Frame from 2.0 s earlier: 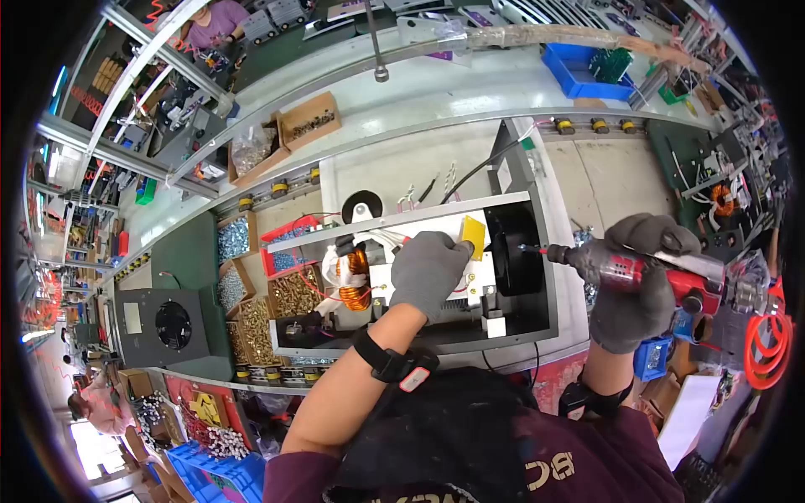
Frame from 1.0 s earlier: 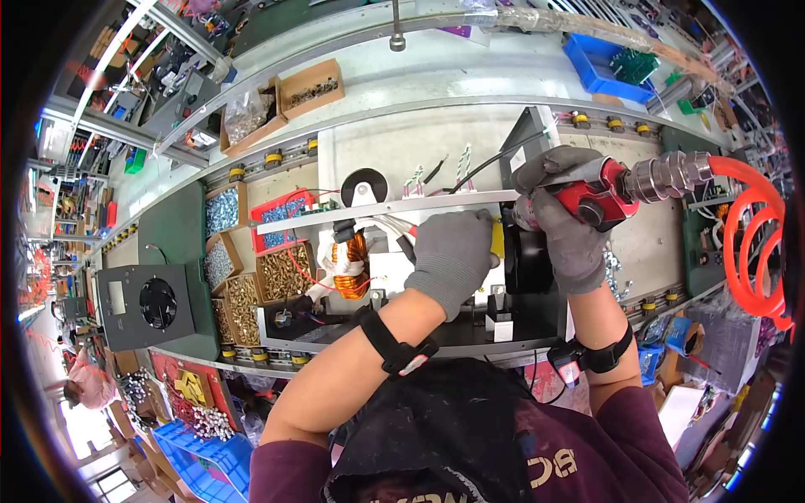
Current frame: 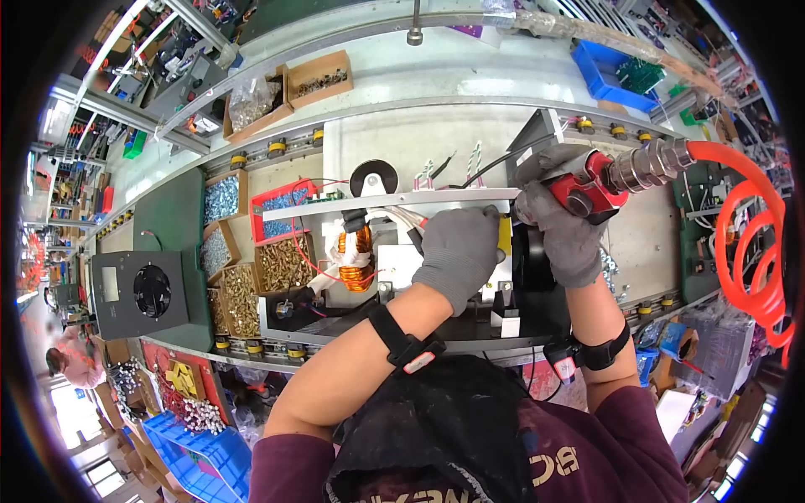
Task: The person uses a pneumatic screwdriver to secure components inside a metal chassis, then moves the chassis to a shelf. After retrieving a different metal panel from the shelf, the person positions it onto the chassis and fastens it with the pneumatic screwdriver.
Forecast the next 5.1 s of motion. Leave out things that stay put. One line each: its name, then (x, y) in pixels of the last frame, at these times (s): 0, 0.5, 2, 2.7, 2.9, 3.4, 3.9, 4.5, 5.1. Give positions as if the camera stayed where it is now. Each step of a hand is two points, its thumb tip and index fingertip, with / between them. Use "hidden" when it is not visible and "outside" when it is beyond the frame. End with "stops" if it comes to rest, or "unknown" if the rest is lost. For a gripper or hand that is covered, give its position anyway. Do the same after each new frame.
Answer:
red pneumatic screwdriver: (576, 191) (652, 303) (639, 262) (537, 316) (534, 330) (557, 242) (619, 313) (616, 301) (627, 285)
orange coiled air hose: (755, 245) hidden (763, 312) (674, 448) (643, 488) (742, 288) (739, 416) (749, 382) (749, 354)
left hand: (498, 256)/(485, 223) (478, 222)/(485, 219) (487, 210)/(498, 231) (446, 271)/(452, 281) (471, 314)/(474, 324) (477, 322)/(476, 326) (455, 239)/(472, 258) (472, 220)/(489, 269) (472, 229)/(485, 282)
right hand: (528, 186)/(540, 165) (645, 304)/(678, 241) (661, 281)/(666, 221) (498, 302)/(528, 290) (500, 298)/(522, 294) (512, 232)/(536, 210) (599, 323)/(634, 255) (604, 310)/(629, 247) (608, 303)/(640, 226)

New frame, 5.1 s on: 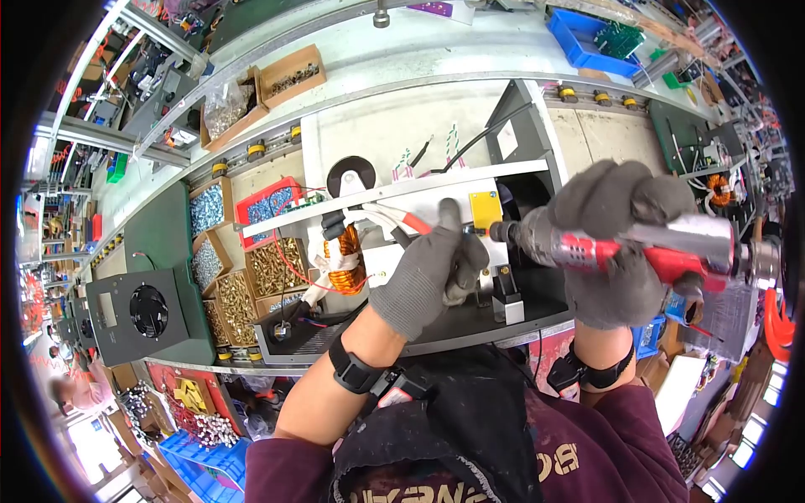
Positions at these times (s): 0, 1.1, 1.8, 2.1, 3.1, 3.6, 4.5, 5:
red pneumatic screwdriver: (635, 249) (534, 143) (628, 302) (638, 306) (606, 242) (569, 225) (571, 180) (570, 190)
orange coiled air hose: (777, 321) (741, 116) hidden hidden (771, 319) (755, 270) (749, 232) (746, 252)
left hand: (458, 207)/(478, 261) (312, 196)/(302, 190) (439, 216)/(456, 231) (443, 224)/(475, 230) (409, 208)/(444, 254) (417, 215)/(455, 238) stops
right hand: (616, 272)/(642, 180) (472, 152)/(487, 134) (618, 294)/(656, 193) (625, 333)/(668, 242) (547, 236)/(574, 200) (509, 229)/(532, 204) (537, 176)/(550, 136) (521, 185)/(539, 145)

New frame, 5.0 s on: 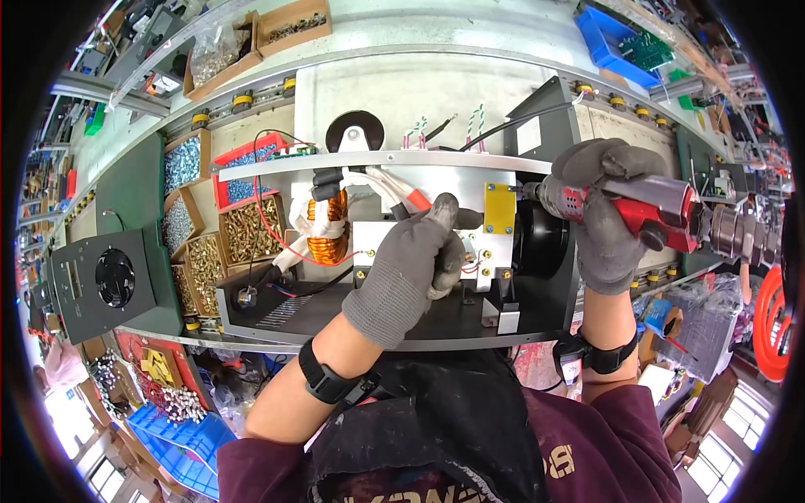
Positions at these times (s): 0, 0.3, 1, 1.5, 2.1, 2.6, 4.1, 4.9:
red pneumatic screwdriver: (629, 209) (617, 174) (620, 228) (606, 242) (606, 289) (616, 281) (555, 353) (539, 376)
orange coiled air hose: (772, 321) (784, 244) (774, 311) (762, 369) (745, 413) (745, 402) (651, 435) (651, 435)
left hand: (438, 198)/(473, 229) (445, 200)/(477, 231) (444, 218)/(477, 227) (445, 231)/(475, 232) (442, 217)/(477, 230) (444, 218)/(478, 229) (269, 323)/(250, 285) (380, 367)/(385, 348)
right hand: (576, 190)/(607, 152) (572, 169)/(594, 140) (581, 229)/(604, 187) (557, 229)/(594, 198) (540, 294)/(576, 269) (551, 280)/(583, 254) (543, 363)/(560, 364) (543, 377)/(552, 367)

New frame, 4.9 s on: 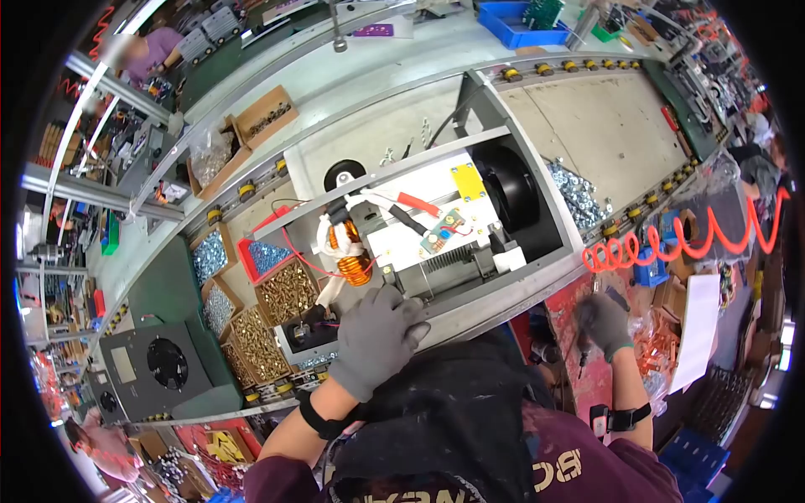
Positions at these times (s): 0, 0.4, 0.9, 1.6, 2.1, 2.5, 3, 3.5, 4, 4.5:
metal chassis with copper coil: (415, 236) (402, 241) (465, 202) (613, 142) (660, 132) stops
white pallet board: (375, 138) (371, 135) (409, 118) (533, 89) (607, 96) stops
dark chassis with upright fan panel: (156, 367) (156, 367) (156, 367) (156, 367) (156, 367) (156, 367) (285, 292) (390, 253) (431, 258) (406, 257)
green pallet board: (163, 289) (163, 289) (163, 289) (163, 289) (163, 289) (163, 289) (338, 222) (419, 177) (351, 219) (268, 241)
small yellow plate: (468, 181) (469, 180) (518, 141) hidden hidden hidden hidden hidden hidden hidden
red-handled brush: hidden hidden hidden hidden hidden hidden (711, 249) (686, 305) (620, 397) (309, 314)
left hand: (416, 330)/(413, 308) (271, 311)/(268, 299) (350, 276)/(350, 258) (232, 384)/(216, 387) (247, 378)/(235, 387) (313, 366)/(297, 375) (429, 337)/(414, 327) (521, 314)/(507, 297) (468, 356)/(467, 343) (305, 337)/(285, 322)
right hand: (581, 316)/(585, 304) (459, 284)/(466, 272) (410, 320)/(404, 299) (592, 224)/(588, 196) (551, 357)/(552, 340) (608, 360)/(609, 351) (675, 289)/(678, 283) (703, 254)/(712, 247) (618, 363)/(625, 349) (302, 288)/(305, 285)

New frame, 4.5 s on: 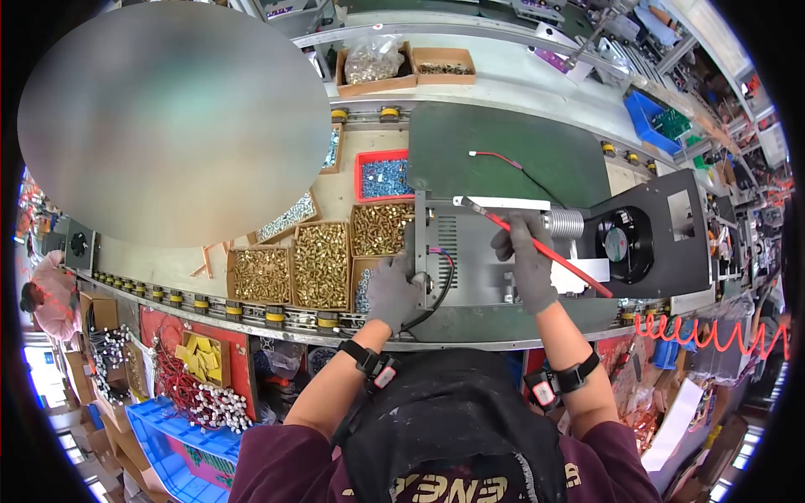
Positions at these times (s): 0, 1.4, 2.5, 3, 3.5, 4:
dark chassis with upright fan panel: (553, 249) (551, 248) (551, 248) (551, 248) (564, 257) (506, 256)
green pallet board: (503, 163) (503, 163) (503, 163) (503, 163) (537, 173) (498, 163)
red-handled brush: (535, 245) (728, 369) (722, 362) hidden hidden hidden
copper busbar strip: hidden hidden (676, 413) (637, 370) (384, 301) hidden
left hand: (417, 277)/(399, 253) (589, 347)/(585, 328) (652, 388)/(651, 380) (645, 353)/(636, 357) (372, 302)/(381, 299) (331, 266)/(347, 268)
right hand: (517, 222)/(508, 222) (719, 368)/(721, 366) (671, 417)/(667, 421) (636, 372)/(641, 362) (596, 303)/(620, 288) (570, 306)/(595, 298)

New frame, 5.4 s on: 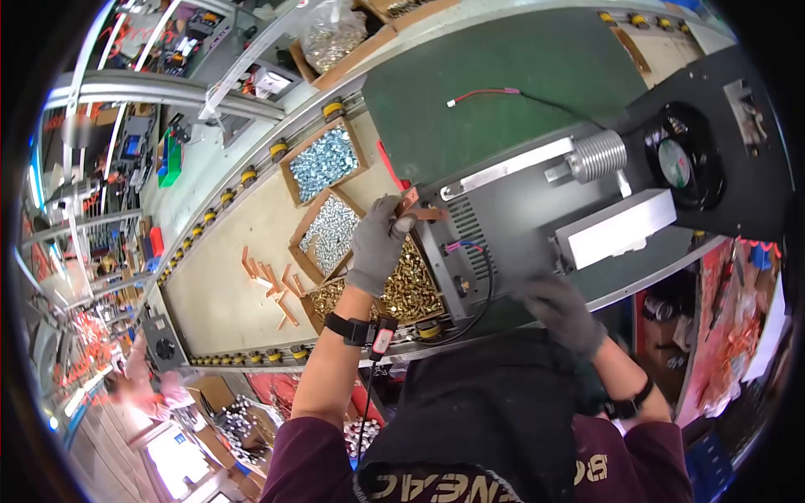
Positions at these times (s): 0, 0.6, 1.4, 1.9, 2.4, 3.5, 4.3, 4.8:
dark chassis with upright fan panel: (585, 207) (585, 207) (585, 207) (585, 207) (585, 207) (585, 207) (585, 207) (646, 181)
copper busbar strip: (407, 200) (467, 175) (496, 142) (521, 127) (524, 134) (517, 125) (530, 133) (556, 183)
copper busbar strip: (428, 214) (466, 188) (489, 176) (512, 162) (514, 165) (513, 164) (509, 177) hidden
left hand: (418, 215)/(402, 205) (468, 190)/(448, 175) (482, 153)/(479, 146) (511, 142)/(505, 139) (509, 144)/(510, 138) (514, 142)/(511, 143) (523, 157)/(514, 149) (541, 205)/(541, 185)
right hand: (534, 300)/(526, 291) (476, 195)/(473, 186) (504, 185)/(499, 176) (530, 178)/(526, 166) (523, 170)/(520, 165) (468, 249)/(465, 240) (509, 218)/(502, 209) (580, 180)/(580, 153)

